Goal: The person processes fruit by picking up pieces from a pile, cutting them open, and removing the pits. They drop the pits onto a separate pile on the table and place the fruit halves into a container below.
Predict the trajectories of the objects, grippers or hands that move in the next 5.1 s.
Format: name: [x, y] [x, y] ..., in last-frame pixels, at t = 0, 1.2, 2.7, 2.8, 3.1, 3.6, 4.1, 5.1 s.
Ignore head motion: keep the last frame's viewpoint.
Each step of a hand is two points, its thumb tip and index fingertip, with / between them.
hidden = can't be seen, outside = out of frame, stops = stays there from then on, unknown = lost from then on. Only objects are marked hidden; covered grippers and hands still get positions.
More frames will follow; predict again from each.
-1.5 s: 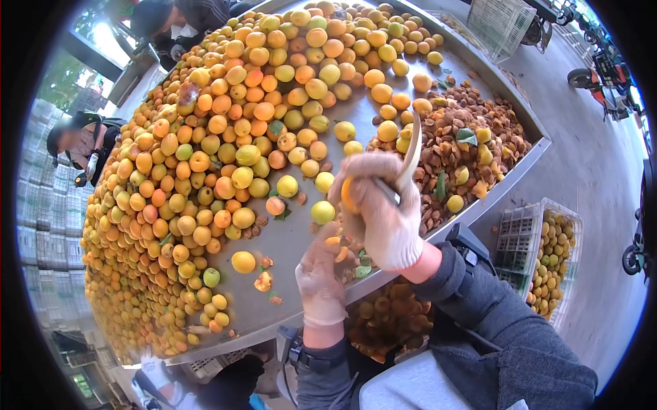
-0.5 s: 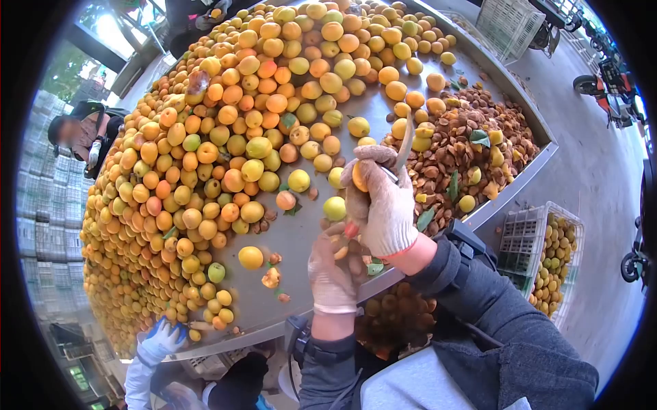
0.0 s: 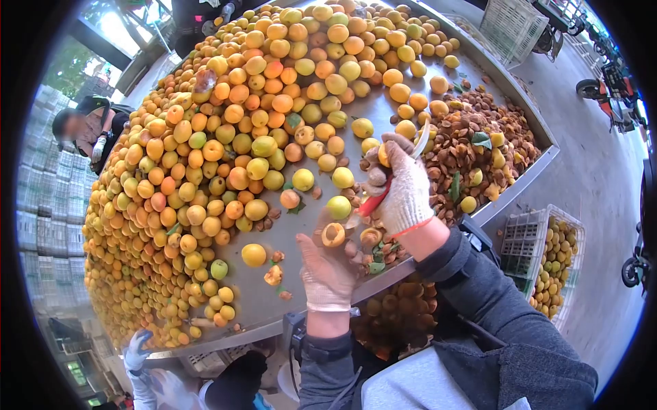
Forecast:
curved knife with red handle: [398, 172] [375, 226] [365, 242] [359, 249] [347, 267] [354, 264] [352, 262] [409, 197]
orange apricot: [334, 235] [308, 252] hidden hidden hidden hidden hidden hidden
pinkish-orange apricot: [291, 199] [291, 199] [302, 247] [299, 250] [300, 249] [327, 255] [336, 255] [325, 252]
left hand: [295, 231]/[325, 210] [292, 249]/[301, 232] [284, 262]/[296, 225] [281, 262]/[293, 225] [282, 264]/[291, 228] [329, 265]/[316, 234] [353, 259]/[327, 235] [313, 255]/[314, 229]
right hand: [390, 145]/[387, 138] [356, 239]/[348, 216] [357, 255]/[343, 248] [354, 263]/[342, 257] [340, 282]/[331, 276] [345, 277]/[332, 264] [339, 270]/[333, 265] [389, 190]/[376, 179]

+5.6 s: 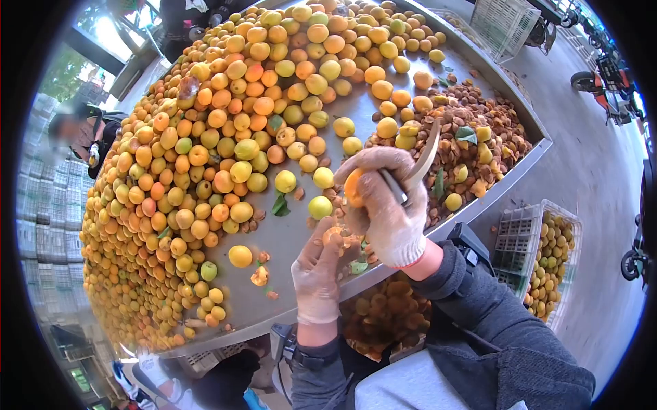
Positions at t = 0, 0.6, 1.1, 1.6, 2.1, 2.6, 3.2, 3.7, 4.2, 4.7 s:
curved knife with red handle: [409, 182] [363, 165] [389, 153] [410, 156] [409, 171] [397, 165] [331, 261] [325, 259] [332, 265] [332, 268]
pinkish-orange apricot: [335, 238] [318, 228] [279, 236] [352, 315] hidden hidden hidden hidden hidden hidden
yellow apricot: [323, 177] [323, 177] [323, 177] [323, 177] [323, 177] [315, 193] [289, 246] [285, 245] [298, 255] [309, 256]
left hand: [334, 236]/[328, 220] [297, 229]/[306, 211] [279, 232]/[269, 219] [343, 322]/[361, 292] [313, 188]/[306, 176] [305, 196]/[305, 173] [267, 261]/[282, 230] [267, 260]/[280, 231] [288, 266]/[289, 235] [318, 266]/[296, 235]
right hand: [367, 177]/[364, 162] [348, 146]/[344, 140] [361, 139]/[360, 133] [392, 141]/[381, 136] [402, 137]/[393, 138] [380, 187]/[364, 164] [321, 277]/[310, 266] [316, 275]/[305, 264] [321, 278]/[312, 272] [322, 279]/[314, 268]

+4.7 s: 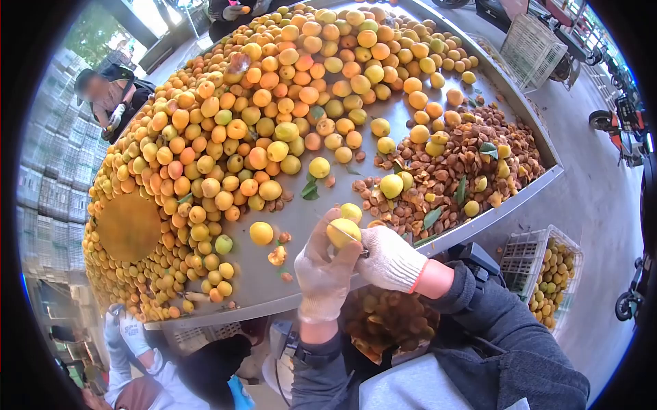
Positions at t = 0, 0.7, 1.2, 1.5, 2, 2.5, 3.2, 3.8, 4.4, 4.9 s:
curved knife with red handle: [360, 249] [370, 215] [385, 232] [360, 218] [370, 230] [369, 250] [383, 209] [454, 169] [425, 154] [406, 155]
yellow apricot: [343, 233] [360, 231] [345, 220] [345, 212] [348, 216] [341, 226] [351, 225] [354, 241] hidden hidden
left hand: [354, 240]/[333, 212] [372, 240]/[342, 211] [362, 227]/[335, 201] [367, 220]/[348, 197] [364, 225]/[344, 201] [367, 231]/[351, 214] [355, 234]/[330, 200] [329, 223]/[368, 224] [354, 211]/[370, 231] [339, 205]/[362, 222]
right hand: [350, 258]/[343, 247] [369, 246]/[359, 242] [363, 243]/[362, 239] [352, 243]/[342, 242] [357, 257]/[349, 261] [357, 259]/[347, 253] [362, 228]/[357, 206] [419, 171]/[412, 155] [394, 160]/[387, 145] [380, 153]/[375, 141]

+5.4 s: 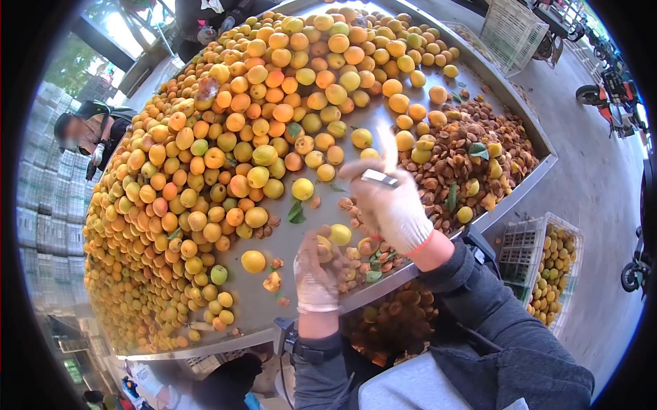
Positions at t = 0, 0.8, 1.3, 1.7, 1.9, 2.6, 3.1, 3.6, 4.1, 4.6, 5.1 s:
curved knife with red handle: [387, 176] [405, 184] [419, 187] [370, 267] [359, 272] [465, 167] [514, 141] [537, 139] [520, 140] [539, 143] [548, 142]
yellow apricot: [321, 249] [363, 318] hidden hidden hidden hidden hidden hidden hidden hidden hidden
green apricot: [340, 235] [340, 235] [345, 235] [313, 252] [319, 255] [344, 230] [358, 215] [411, 91] [475, 74] stops
yellow-green apricot: [377, 201] [377, 201] [377, 201] [377, 201] [377, 201] [377, 201] [370, 183] [406, 77] [459, 71] stops
left hand: [306, 234]/[326, 232] [362, 314]/[371, 298] [344, 246]/[341, 222] [299, 265]/[313, 231] [300, 267]/[318, 236] [358, 236]/[357, 231] [383, 183]/[376, 169] [424, 76]/[408, 80] [403, 192]/[393, 180] [447, 221]/[414, 169] [483, 162]/[470, 130]
right hand: [353, 193]/[346, 181] [374, 197]/[374, 178] [395, 200]/[389, 189] [362, 280]/[357, 275] [354, 286]/[345, 275] [432, 179]/[429, 172] [494, 133]/[490, 125] [526, 124]/[522, 115] [509, 121]/[504, 112] [532, 124]/[529, 114] [540, 126]/[536, 116]

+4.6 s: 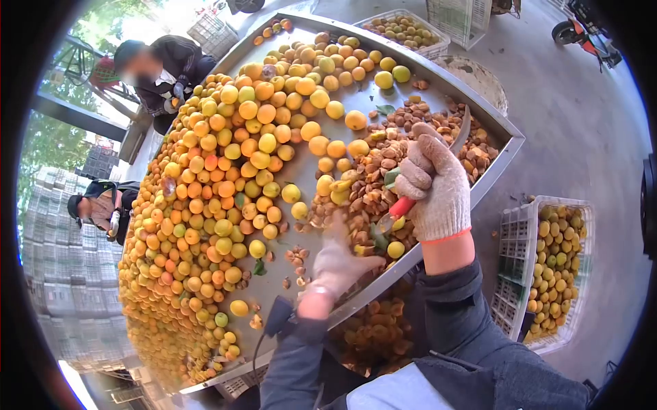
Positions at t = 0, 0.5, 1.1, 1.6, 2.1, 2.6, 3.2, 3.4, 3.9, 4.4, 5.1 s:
curved knife with red handle: [443, 162] [461, 153] [457, 149] [401, 184] [357, 250] [286, 326] [278, 328] [285, 332] [290, 333] [296, 329] [292, 339]
yellow-orange apricot: hidden hidden hidden [298, 291] [297, 297] [272, 327] [256, 323] [252, 328] [258, 326] [266, 331] [266, 337]
large orange apricot: hidden hidden hidden [289, 191] [291, 210] stops
orange apricot: hidden hidden hidden [280, 209] [280, 243] stops
left hand: [374, 259]/[333, 216] [414, 182]/[395, 150] [358, 141]/[353, 124] [293, 260]/[288, 247] [304, 301]/[293, 290] [257, 328]/[264, 309] [254, 333]/[254, 312] [245, 337]/[244, 314] [250, 333]/[256, 313] [275, 337]/[255, 319] [274, 345]/[260, 322]
right hand: [426, 140]/[420, 128] [443, 136]/[436, 123] [433, 145]/[423, 135] [373, 184]/[366, 171] [328, 258]/[321, 248] [283, 336]/[277, 321] [267, 341]/[272, 333] [279, 344]/[277, 338] [288, 342]/[280, 333] [290, 336]/[284, 327] [284, 352]/[282, 345]

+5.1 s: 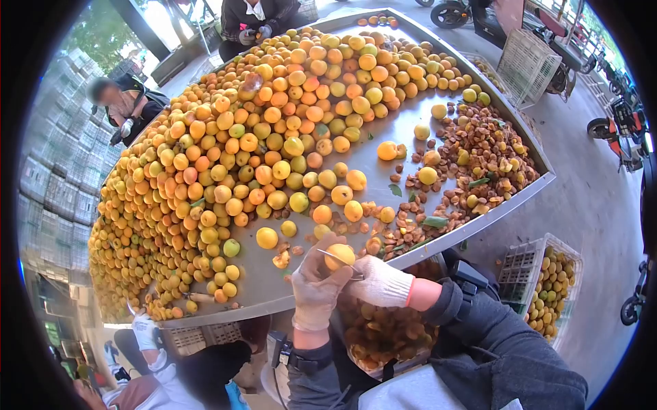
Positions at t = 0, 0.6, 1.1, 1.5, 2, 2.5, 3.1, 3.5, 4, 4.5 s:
curved knife with red handle: [355, 273] [361, 268] [364, 265] [366, 266] [362, 272] [362, 268] [354, 269] [359, 274] [369, 242] [385, 256]
yellow-orange apricot: [340, 257] [336, 257] [346, 254] [347, 256] [341, 256] [341, 252] [329, 253] [339, 257] [350, 253] [325, 254]
left hand: [351, 267]/[335, 239] [350, 268]/[333, 236] [364, 266]/[339, 231] [365, 264]/[344, 238] [350, 263]/[337, 237] [344, 255]/[335, 234] [339, 257]/[326, 235] [357, 264]/[335, 237] [362, 268]/[338, 238] [300, 247]/[322, 231]
right hand: [341, 287]/[335, 281] [355, 277]/[345, 269] [355, 274]/[341, 254] [356, 274]/[347, 262] [350, 271]/[343, 259] [352, 270]/[345, 258] [347, 271]/[340, 263] [348, 291]/[341, 288] [353, 254]/[352, 238] [373, 264]/[361, 259]

